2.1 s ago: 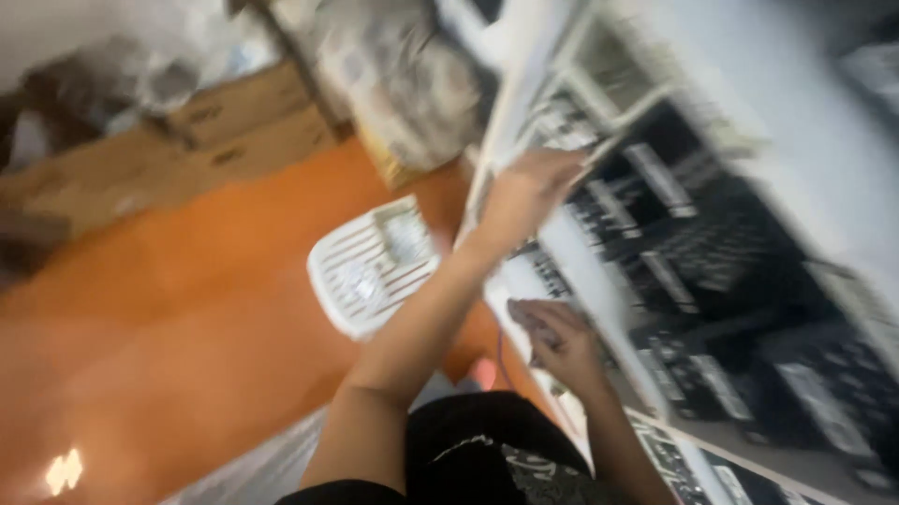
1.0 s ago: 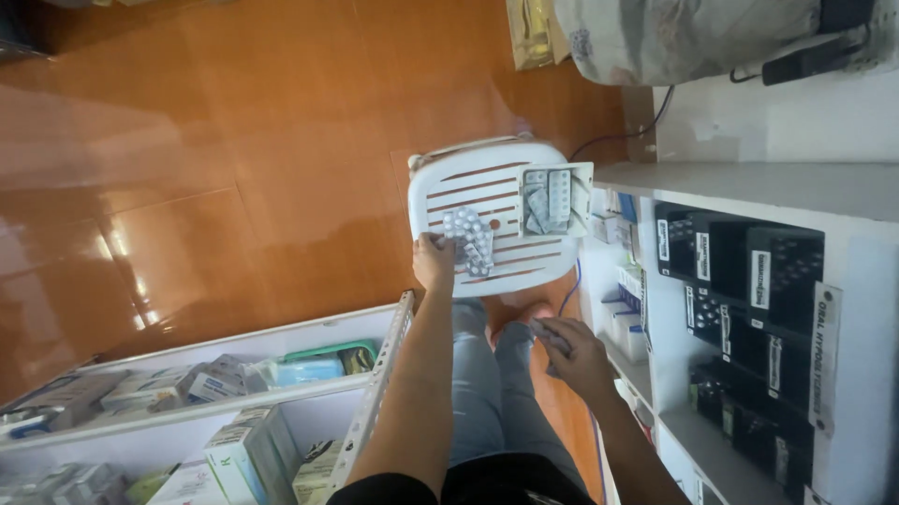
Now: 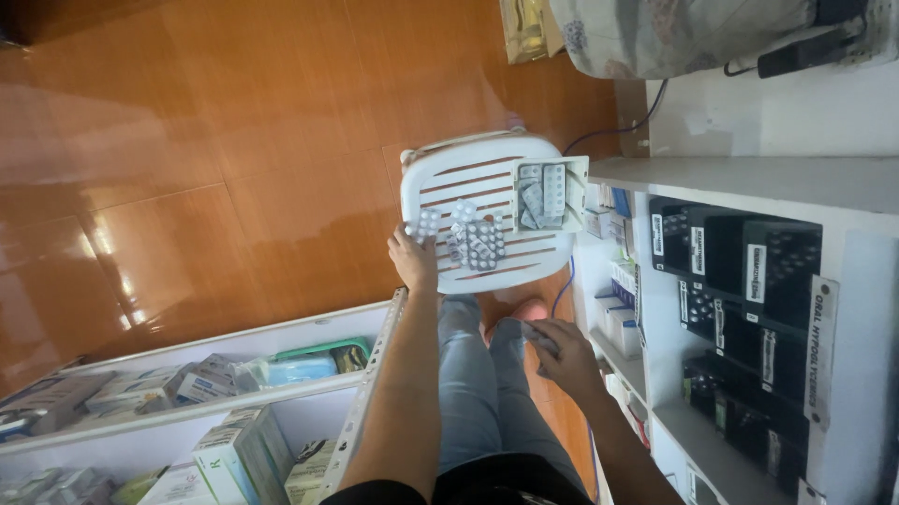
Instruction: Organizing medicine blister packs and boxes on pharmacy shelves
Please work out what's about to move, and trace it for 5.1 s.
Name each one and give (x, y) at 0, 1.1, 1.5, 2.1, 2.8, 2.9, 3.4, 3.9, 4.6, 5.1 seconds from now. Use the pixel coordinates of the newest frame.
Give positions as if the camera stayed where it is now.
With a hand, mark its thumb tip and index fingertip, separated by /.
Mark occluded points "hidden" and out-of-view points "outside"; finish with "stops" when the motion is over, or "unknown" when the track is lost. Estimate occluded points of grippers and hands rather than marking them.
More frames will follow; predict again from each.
grey-purple wiping cloth: (541, 341) (602, 341) (615, 389) outside (707, 470) (700, 498) outside outside (711, 440) (556, 377)
silver blister pack of white pills: (424, 226) (562, 264) (583, 306) (615, 393) (625, 336) (632, 306) outside hidden hidden hidden
left hand: (434, 241)/(405, 225) (557, 281)/(555, 250) (591, 338)/(582, 296) (604, 393)/(687, 349) (650, 339)/(715, 314) (648, 302)/(689, 278) outside outside (657, 355)/(666, 348) (454, 299)/(451, 297)
right hand: (532, 345)/(527, 323) (583, 352)/(597, 321) (603, 390)/(604, 378) outside (688, 489)/(702, 495) (686, 485)/(701, 476) outside outside (707, 435)/(712, 419) (546, 378)/(546, 361)

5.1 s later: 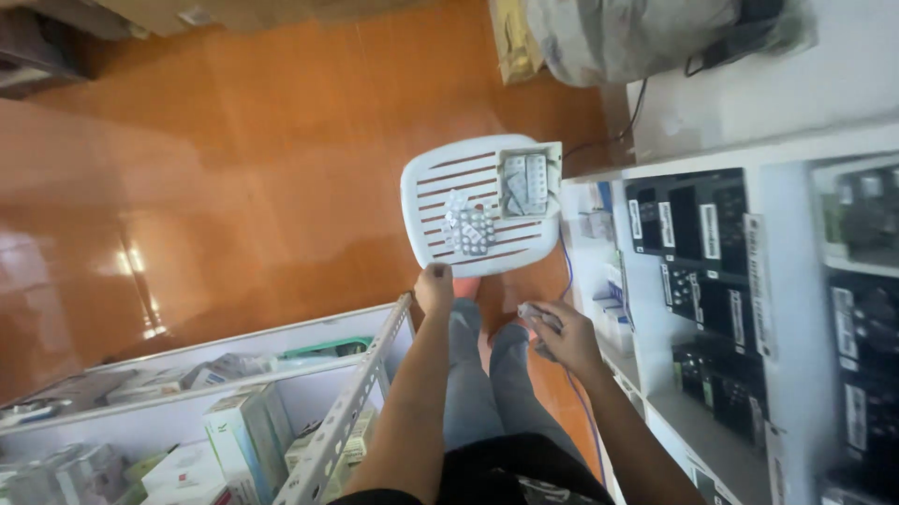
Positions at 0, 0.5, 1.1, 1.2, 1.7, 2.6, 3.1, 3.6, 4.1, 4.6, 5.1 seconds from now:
grey-purple wiping cloth: (538, 320) (542, 321) (537, 319) (535, 319) (540, 316) (594, 235) (643, 185) (651, 195) (667, 200) (652, 183) (709, 267)
silver blister pack of white pills: (472, 230) (471, 213) (465, 218) (464, 219) (463, 216) (574, 219) (594, 229) (608, 220) (604, 225) (605, 229) (658, 274)
left hand: (449, 268)/(447, 268) (480, 231)/(455, 222) (461, 237)/(454, 237) (474, 244)/(458, 239) (473, 241)/(460, 244) (542, 213)/(556, 183) (554, 190)/(591, 167) (568, 181)/(604, 171) (605, 171)/(613, 152) (585, 161)/(623, 157) (642, 206)/(664, 199)
right hand: (528, 321)/(529, 306) (528, 324)/(527, 307) (525, 318)/(526, 303) (525, 315)/(525, 301) (528, 313)/(528, 298) (576, 249)/(574, 214) (601, 223)/(597, 178) (610, 224)/(607, 189) (667, 187)/(673, 163) (615, 221)/(608, 181) (674, 303)/(678, 262)

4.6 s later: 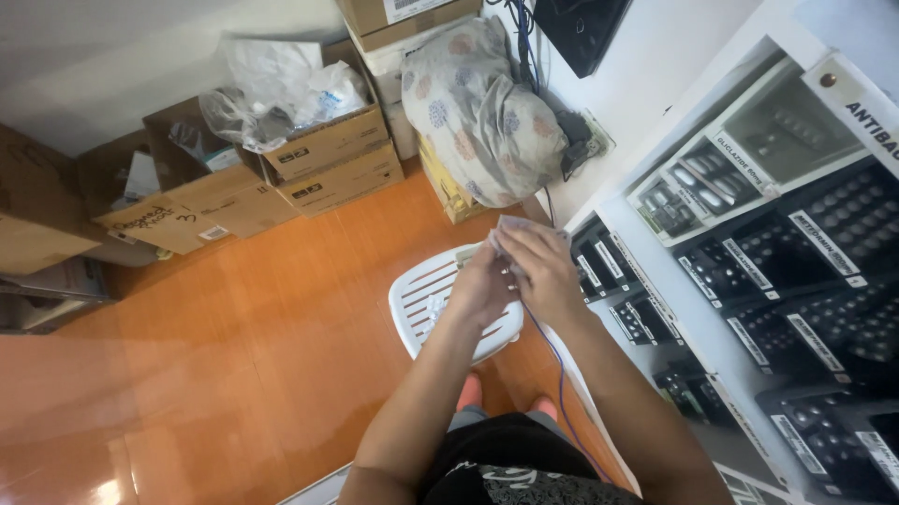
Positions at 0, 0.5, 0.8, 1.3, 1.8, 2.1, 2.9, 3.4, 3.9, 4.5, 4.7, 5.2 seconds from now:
grey-purple wiping cloth: (521, 234) (564, 271) (664, 311) (760, 403) (685, 382) (577, 330) (489, 346) (497, 278) (602, 299) (675, 337) (703, 358) (735, 374)
silver blister pack of white pills: (503, 267) (539, 287) (615, 307) hidden hidden hidden hidden hidden hidden hidden hidden hidden
silver blister pack of white pills: (448, 320) (448, 320) (448, 320) (448, 320) (448, 320) (446, 322) (442, 328) (469, 299) (537, 269) (614, 312) (624, 321) (605, 293)
left hand: (490, 236)/(513, 230) (532, 255)/(550, 251) (619, 297)/(620, 274) outside outside (516, 284)/(510, 273) (452, 328)/(438, 328) (444, 287)/(472, 285) (520, 242)/(559, 238) (609, 282)/(651, 294) (621, 285)/(659, 295) (612, 290)/(622, 275)
right hand: (511, 263)/(495, 237) (555, 300)/(546, 272) (658, 326)/(652, 305) (748, 397)/(746, 377) (677, 365)/(676, 368) (580, 323)/(580, 311) (483, 340)/(484, 332) (501, 268)/(495, 252) (584, 296)/(574, 268) (660, 377)/(647, 344) (709, 367)/(688, 332) (739, 364)/(731, 345)

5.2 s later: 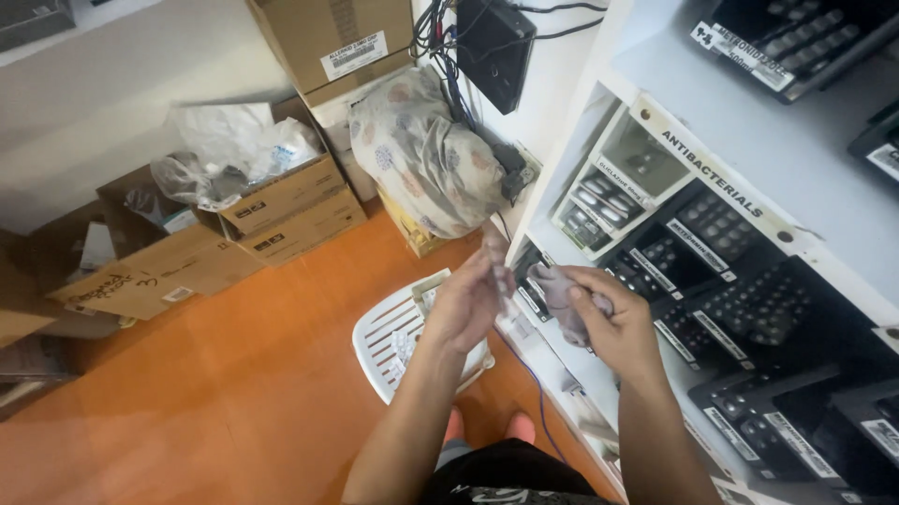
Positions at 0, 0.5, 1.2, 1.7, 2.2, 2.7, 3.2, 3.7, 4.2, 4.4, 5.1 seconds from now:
grey-purple wiping cloth: (566, 299) (552, 272) (631, 345) (664, 360) (520, 383) (450, 394) (456, 402) (451, 400) (451, 401) (454, 401) (464, 341)
silver blister pack of white pills: (497, 269) (505, 273) (629, 221) hidden hidden hidden hidden hidden hidden hidden hidden
white blister pack: (401, 351) (401, 351) (401, 351) (401, 351) (401, 351) (401, 351) (401, 351) (394, 361) (398, 357) (397, 357) (401, 333)
left hand: (488, 259)/(499, 249) (484, 246)/(516, 230) (642, 245)/(632, 194) (836, 190)/(831, 169) (571, 298)/(579, 281) (393, 375)/(388, 375) (382, 377)/(377, 374) (408, 381)/(393, 368) (408, 377)/(392, 374) (410, 378)/(389, 369) (391, 336)/(406, 322)
right hand: (567, 291)/(559, 278) (519, 299)/(498, 266) (621, 327)/(612, 310) (659, 346)/(644, 326) (547, 347)/(553, 356) (450, 396)/(441, 389) (455, 401)/(447, 392) (449, 402)/(442, 394) (449, 402)/(442, 394) (453, 406)/(445, 394) (466, 335)/(465, 323)

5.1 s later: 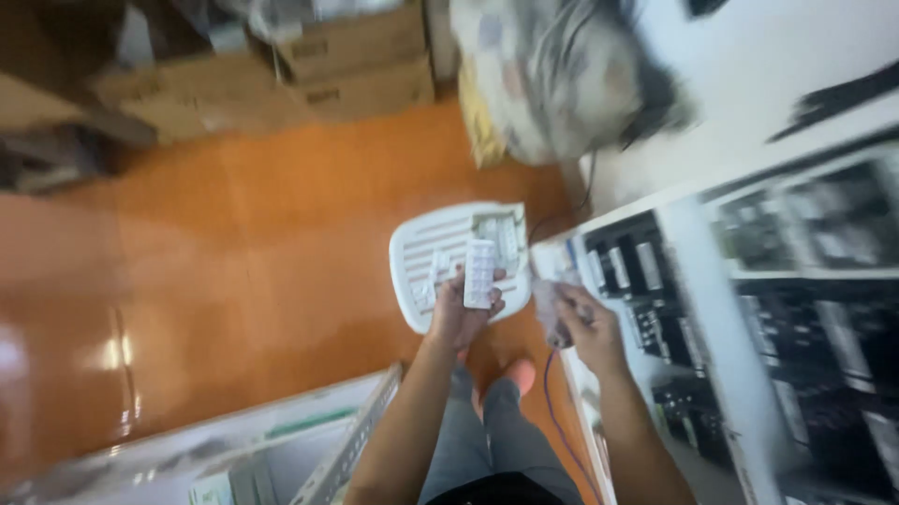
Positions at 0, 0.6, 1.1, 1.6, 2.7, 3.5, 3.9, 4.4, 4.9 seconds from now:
grey-purple wiping cloth: (553, 311) (604, 320) (627, 313) (619, 382) (629, 343) (647, 365) (805, 458) (750, 484) (561, 377)
white blister pack: (479, 274) (563, 265) (586, 311) (566, 297) (575, 273) (615, 273) outside hidden hidden
left hand: (466, 271)/(484, 259) (537, 255)/(582, 260) (572, 293)/(599, 274) (555, 282)/(583, 257) (567, 267)/(570, 241) (618, 285)/(616, 249) outside outside (477, 258)/(474, 258)
right hand: (559, 306)/(562, 291) (560, 332)/(544, 307) (616, 328)/(628, 297) (622, 380)/(622, 356) (593, 349)/(578, 316) (649, 376)/(640, 343) (788, 443)/(798, 418) (727, 473)/(725, 448) (552, 387)/(549, 369)

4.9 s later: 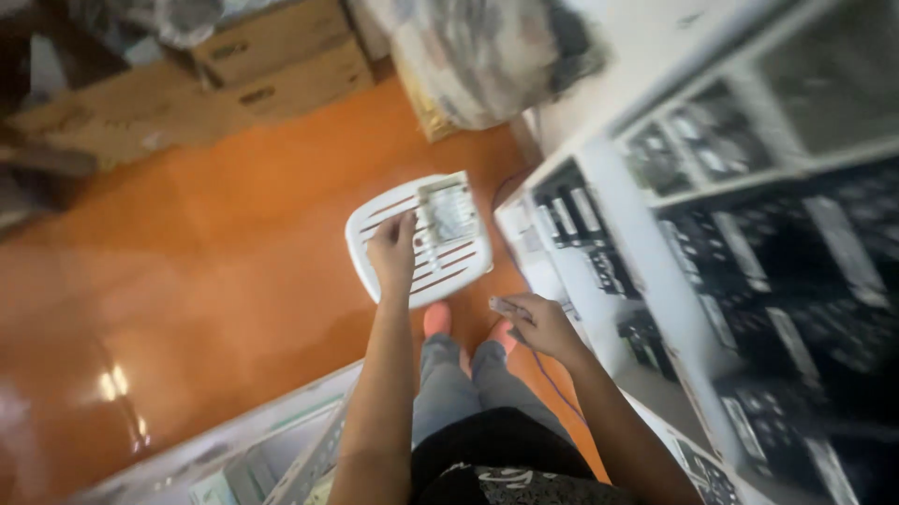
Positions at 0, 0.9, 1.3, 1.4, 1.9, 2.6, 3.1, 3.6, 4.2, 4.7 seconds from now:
grey-purple wiping cloth: (508, 311) (462, 285) (467, 290) (470, 290) (434, 244) (500, 318) (451, 248) (533, 319) (623, 342) (500, 327)
narrow pill blister strip: (431, 255) (427, 250) (409, 246) (405, 241) (443, 264) (433, 261) (468, 254) (483, 219) hidden hidden
left hand: (412, 216)/(412, 217) (426, 255)/(418, 248) (407, 237)/(409, 236) (405, 236)/(403, 228) (428, 244)/(432, 208) (429, 238)/(438, 235) (439, 225)/(463, 212) (494, 218)/(493, 194) outside (470, 292)/(470, 276)
right hand: (500, 322)/(497, 307) (456, 292)/(458, 279) (462, 287)/(463, 276) (469, 283)/(468, 271) (437, 255)/(409, 233) (496, 320)/(481, 298) (457, 261)/(431, 241) (529, 314)/(514, 297) (611, 334)/(610, 325) (499, 332)/(493, 319)

